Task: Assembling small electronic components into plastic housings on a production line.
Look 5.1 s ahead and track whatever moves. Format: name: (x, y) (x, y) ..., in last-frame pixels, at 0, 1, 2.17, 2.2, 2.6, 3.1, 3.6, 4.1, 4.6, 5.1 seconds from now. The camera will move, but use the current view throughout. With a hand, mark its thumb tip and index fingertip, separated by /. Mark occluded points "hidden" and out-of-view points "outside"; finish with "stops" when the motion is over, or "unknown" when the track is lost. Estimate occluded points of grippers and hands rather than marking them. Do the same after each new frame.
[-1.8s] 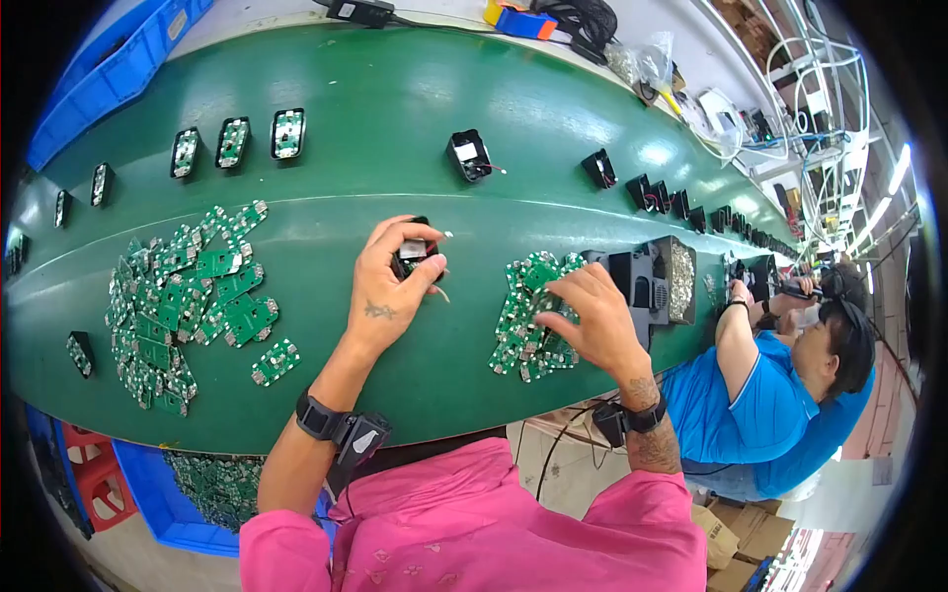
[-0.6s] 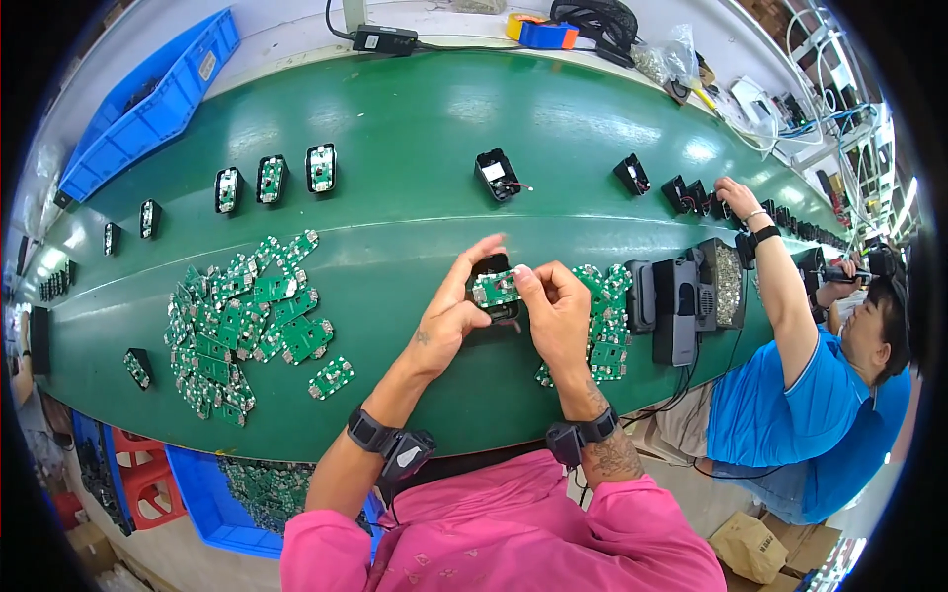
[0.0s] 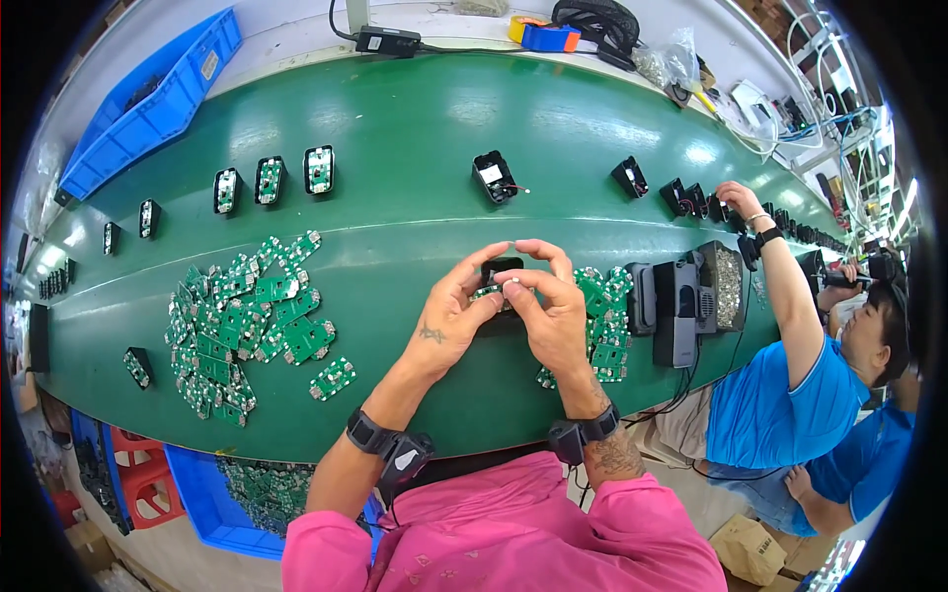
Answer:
black plastic housing: (502, 281) (503, 264) (494, 261) (495, 261) (495, 265) (466, 264) (471, 277) (479, 284) (498, 279) (493, 288)
green circuit board: (490, 295) (509, 289) (496, 281) (496, 281) (494, 286) (471, 281) (477, 279) (482, 300) (501, 285) (493, 285)
left hand: (503, 299)/(502, 246) (495, 300)/(519, 255) (491, 290)/(488, 237) (491, 290)/(489, 237) (492, 294)/(494, 242) (474, 292)/(461, 241) (485, 309)/(470, 250) (460, 301)/(470, 241) (484, 299)/(496, 250) (484, 278)/(493, 257)
right hand: (506, 290)/(500, 277) (517, 299)/(528, 310) (509, 292)/(514, 294) (511, 293)/(516, 295) (509, 295)/(515, 297) (498, 276)/(507, 270) (493, 283)/(497, 296) (497, 308)/(506, 318) (511, 287)/(521, 307) (498, 289)/(504, 249)

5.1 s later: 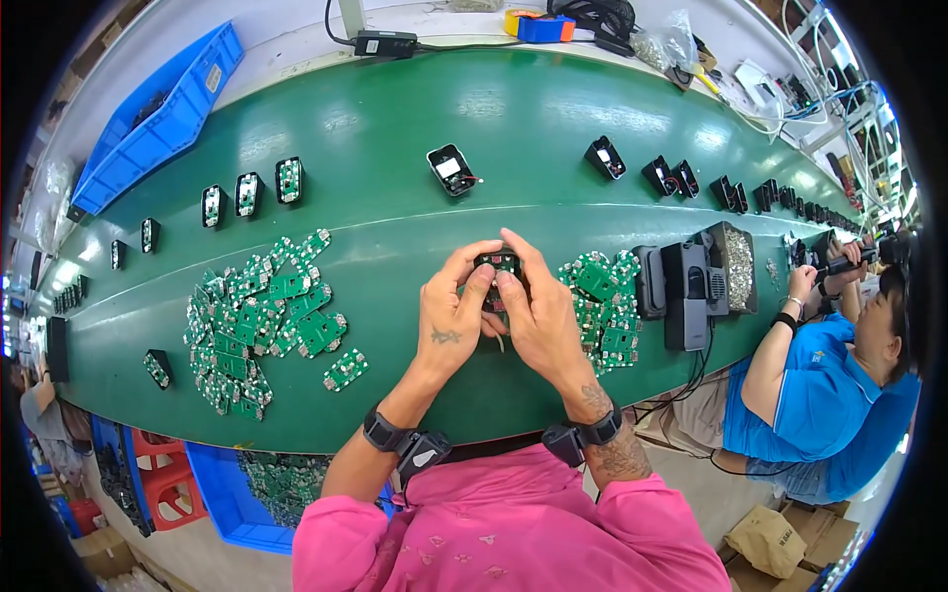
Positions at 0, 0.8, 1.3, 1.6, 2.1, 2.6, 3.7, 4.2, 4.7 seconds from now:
black plastic housing: (498, 277) (439, 231) (440, 249) (451, 239) (442, 251) (475, 265) (457, 266) (490, 266) (483, 296)
green circuit board: (498, 274) (439, 229) (441, 246) (453, 236) (442, 250) (475, 265) hidden hidden hidden
left hand: (488, 267)/(497, 246) (425, 233)/(422, 209) (427, 241)/(430, 221) (435, 235)/(439, 219) (418, 237)/(426, 217) (459, 249)/(465, 233) (441, 256)/(452, 239) (476, 268)/(457, 211) (481, 306)/(475, 268)
right hand: (502, 277)/(507, 238) (450, 238)/(450, 198) (450, 256)/(451, 224) (456, 245)/(451, 220) (451, 285)/(467, 213) (468, 295)/(472, 230) (459, 301)/(462, 243) (494, 263)/(489, 225) (488, 306)/(483, 243)

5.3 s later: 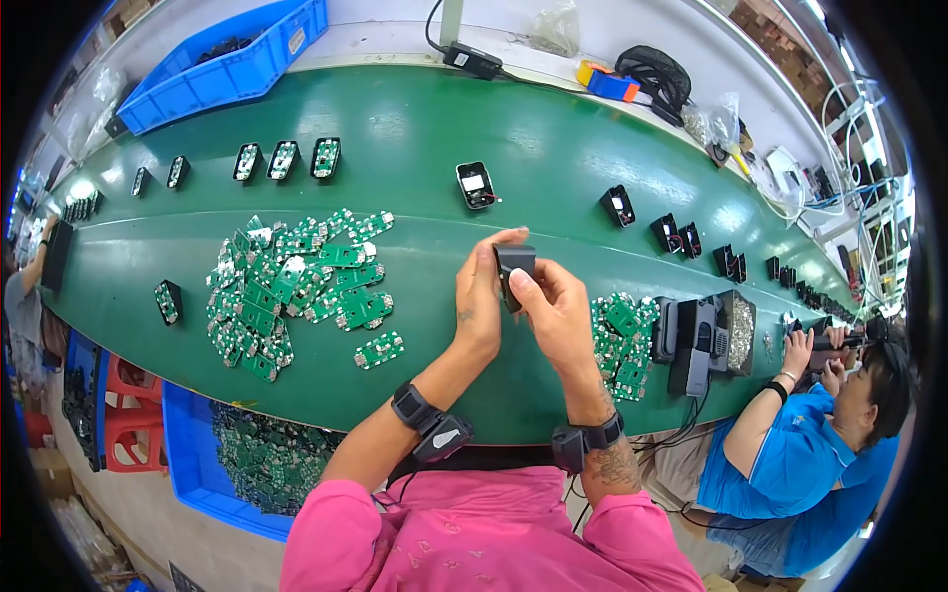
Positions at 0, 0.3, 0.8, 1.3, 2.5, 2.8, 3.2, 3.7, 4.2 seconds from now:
black plastic housing: (514, 274) (483, 283) (478, 267) (441, 190) (391, 162) stops
green circuit board: hidden hidden hidden (448, 189) (392, 161) stops
black plastic housing: (476, 185) (476, 185) (476, 185) (476, 185) (533, 262) (550, 309) (548, 305) (546, 311) (540, 309)
green circuit board: hidden hidden hidden hidden hidden (579, 382) (592, 381) (573, 339) (561, 325)
left hand: (481, 242)/(514, 238) (452, 245)/(511, 246) (470, 230)/(502, 239) (445, 229)/(472, 227) (533, 289)/(515, 219) (556, 328)/(579, 271) (560, 330)/(565, 326) (555, 337)/(561, 337) (555, 328)/(559, 278)
right hand: (514, 273)/(509, 270) (488, 294)/(512, 264) (500, 275)/(520, 239) (473, 190)/(481, 173) (556, 257)/(568, 223) (600, 394)/(584, 358) (597, 388)/(597, 368) (588, 335)/(594, 321) (576, 326)/(589, 314)

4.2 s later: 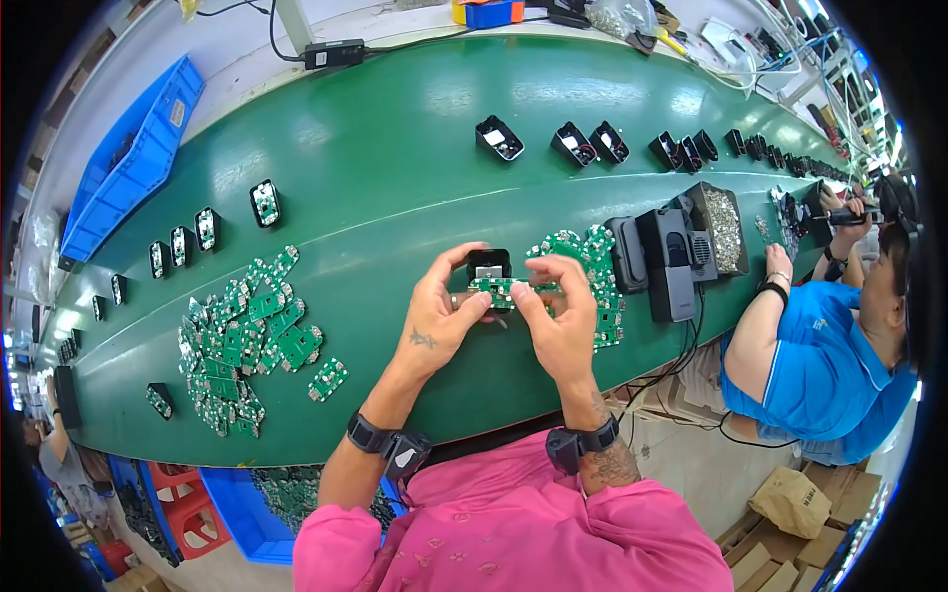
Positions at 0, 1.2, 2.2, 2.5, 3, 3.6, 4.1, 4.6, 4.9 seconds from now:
black plastic housing: (489, 274) (483, 256) (455, 255) (469, 267) (477, 273) (478, 264) (473, 271) (460, 272) (442, 264)
green circuit board: (499, 293) (486, 279) (463, 267) (483, 269) (489, 289) (479, 281) (473, 278) (461, 275) (442, 264)
left hand: (490, 300)/(481, 242) (476, 289)/(477, 244) (453, 271)/(441, 232) (471, 295)/(462, 235) (474, 294)/(469, 243) (457, 282)/(464, 233) (460, 269)/(460, 238) (449, 263)/(450, 244) (434, 256)/(430, 240)
right hand: (517, 288)/(528, 269) (502, 293)/(507, 295) (489, 271)/(498, 268) (500, 271)/(496, 273) (505, 277)/(508, 284) (492, 284)/(498, 296) (487, 279)/(502, 299) (470, 267)/(467, 237) (456, 257)/(450, 229)

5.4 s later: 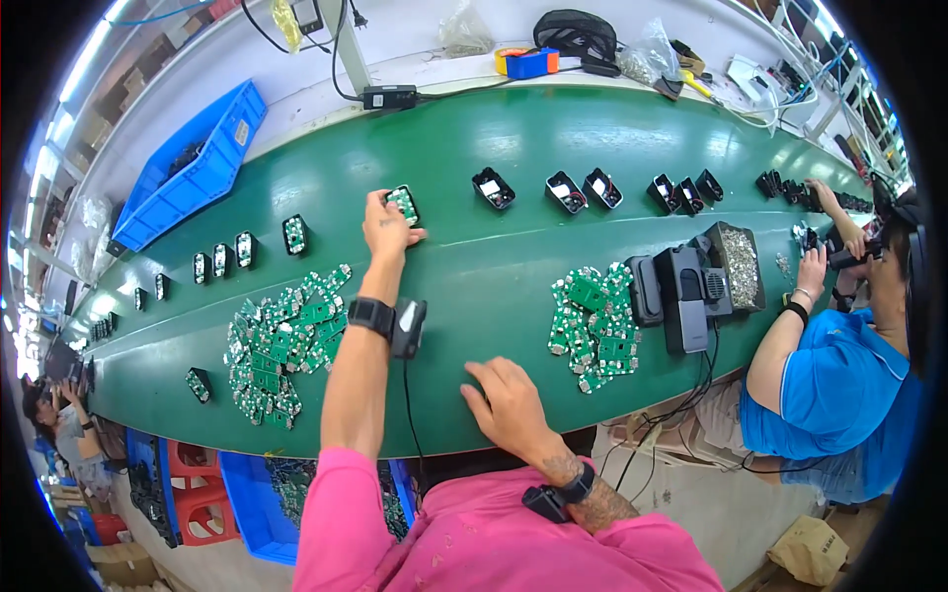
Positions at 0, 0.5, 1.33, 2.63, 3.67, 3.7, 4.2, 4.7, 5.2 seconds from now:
black plastic housing: (401, 207) (350, 214) stops
green circuit board: (401, 206) (350, 213) stops
black plastic housing: (493, 188) (493, 188) (493, 299) (467, 297) (484, 310) (488, 309) (487, 308) (495, 307) (483, 309)
green circuit board: hidden hidden hidden hidden (558, 292) (551, 299) (515, 318) (507, 320) (485, 324)
green circuit board: hidden hidden hidden (552, 294) (526, 324) (526, 324) hidden hidden hidden
left hand: (391, 201)/(390, 194) (505, 227)/(470, 169) (525, 316)/(514, 280) (500, 314)/(501, 310) (503, 320)/(509, 315) (505, 321)/(512, 316) (507, 333)/(510, 297) (508, 331)/(499, 275) (501, 330)/(499, 287)
right hand: (469, 390)/(472, 366) (468, 394)/(471, 382) (600, 293)/(603, 268) (569, 298)/(556, 270) (571, 293)/(563, 268) (565, 297)/(555, 273) (532, 315)/(530, 311) (525, 317)/(525, 318) (500, 326)/(494, 325)

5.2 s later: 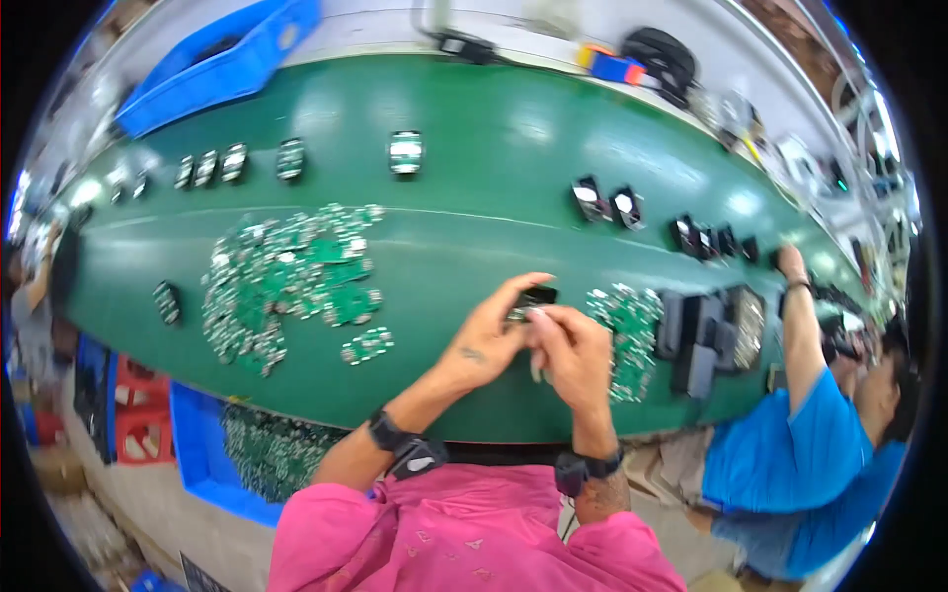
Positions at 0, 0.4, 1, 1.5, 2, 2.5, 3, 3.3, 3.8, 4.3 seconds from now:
green circuit board: (523, 314) (531, 303) (544, 317) (544, 316) (544, 317) (549, 315) (531, 306) (523, 316) (546, 331) (538, 309)
right hand: (540, 322)/(532, 318) (547, 320)/(550, 316) (559, 328)/(561, 330) (557, 327)/(562, 331) (557, 329)/(558, 339) (557, 325)/(559, 332) (550, 313)/(556, 318) (532, 325)/(537, 324) (552, 331)/(555, 354) (548, 302)/(553, 319)

